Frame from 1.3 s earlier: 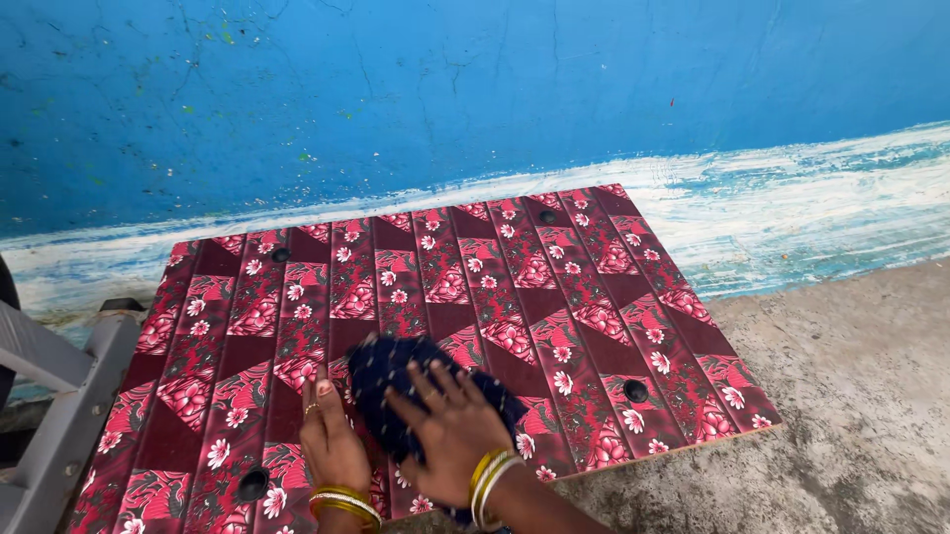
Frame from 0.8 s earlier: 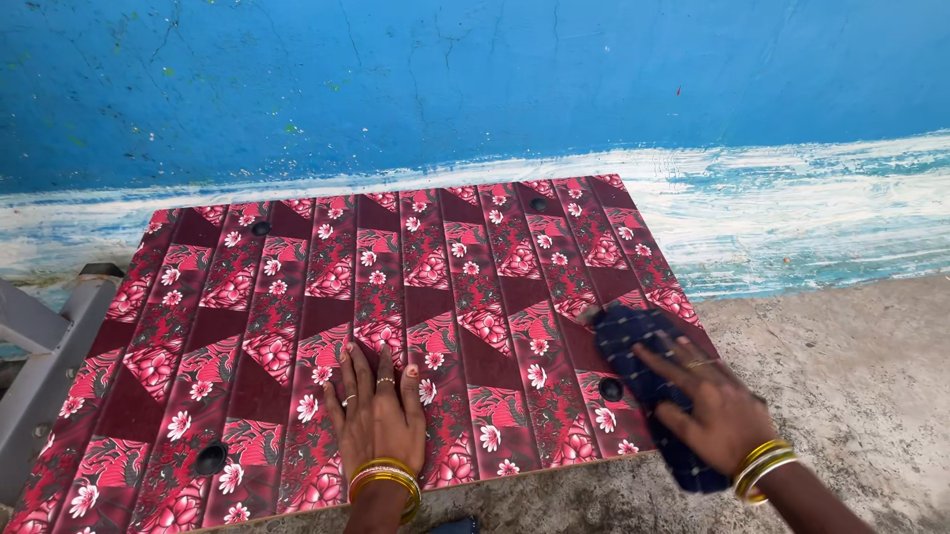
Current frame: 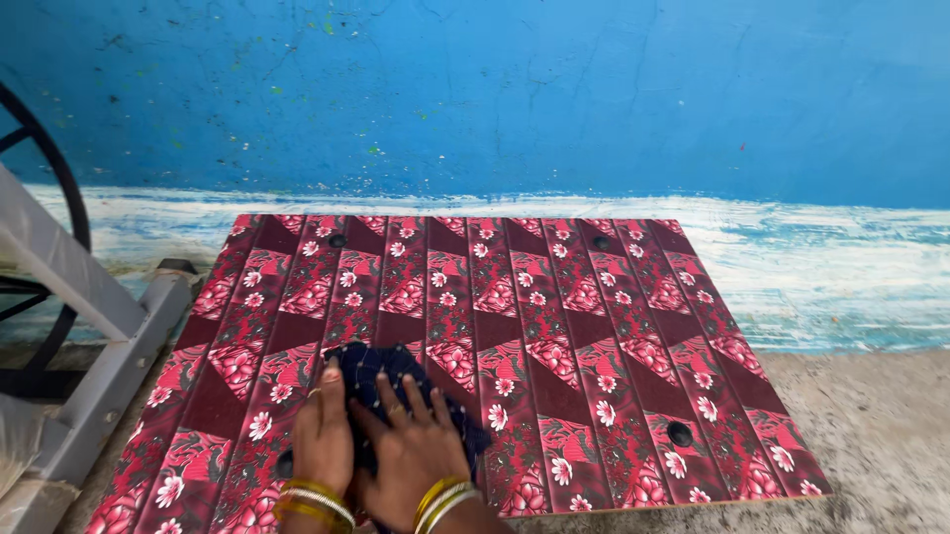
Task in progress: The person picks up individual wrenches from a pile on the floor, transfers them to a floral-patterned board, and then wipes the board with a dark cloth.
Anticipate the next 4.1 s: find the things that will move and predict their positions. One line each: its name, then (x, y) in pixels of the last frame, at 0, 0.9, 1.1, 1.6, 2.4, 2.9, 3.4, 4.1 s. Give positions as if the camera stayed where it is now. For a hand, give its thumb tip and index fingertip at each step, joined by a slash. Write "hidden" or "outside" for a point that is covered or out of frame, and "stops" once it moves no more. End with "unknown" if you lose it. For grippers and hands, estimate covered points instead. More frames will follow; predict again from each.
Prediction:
dark navy checked cloth: (398, 408) (496, 292) (526, 241) (664, 267) (399, 271) (386, 246) (194, 328) (584, 339)
left hand: (329, 374)/(334, 367) (463, 289)/(443, 270) (471, 289)/(438, 262) (465, 292)/(432, 267) (250, 355)/(212, 316) (249, 343)/(196, 313) (166, 350)/(104, 328) (169, 412)/(157, 381)
right hand: (359, 475)/(359, 401) (481, 315)/(471, 272) (505, 252)/(503, 213) (646, 268)/(668, 239) (382, 287)/(385, 246) (363, 253)/(374, 217) (179, 372)/(138, 323) (548, 347)/(581, 304)

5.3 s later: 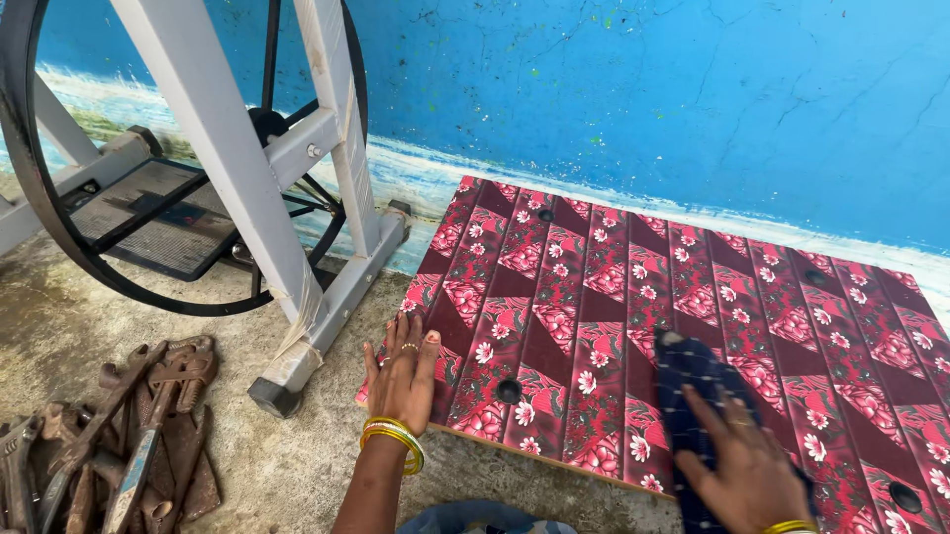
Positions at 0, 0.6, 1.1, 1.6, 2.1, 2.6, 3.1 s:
dark navy checked cloth: (715, 423) (430, 403) (682, 479) outside outside outside (900, 417)
left hand: (434, 340)/(412, 315) (358, 343)/(366, 326) (651, 443)/(598, 385) (726, 492)/(697, 428) (725, 495)/(706, 433) (736, 511)/(720, 451) outside/(591, 509)
right hand: (680, 454)/(693, 379) (409, 449)/(389, 379) (665, 522)/(640, 439) outside outside outside (918, 379)/(880, 325)

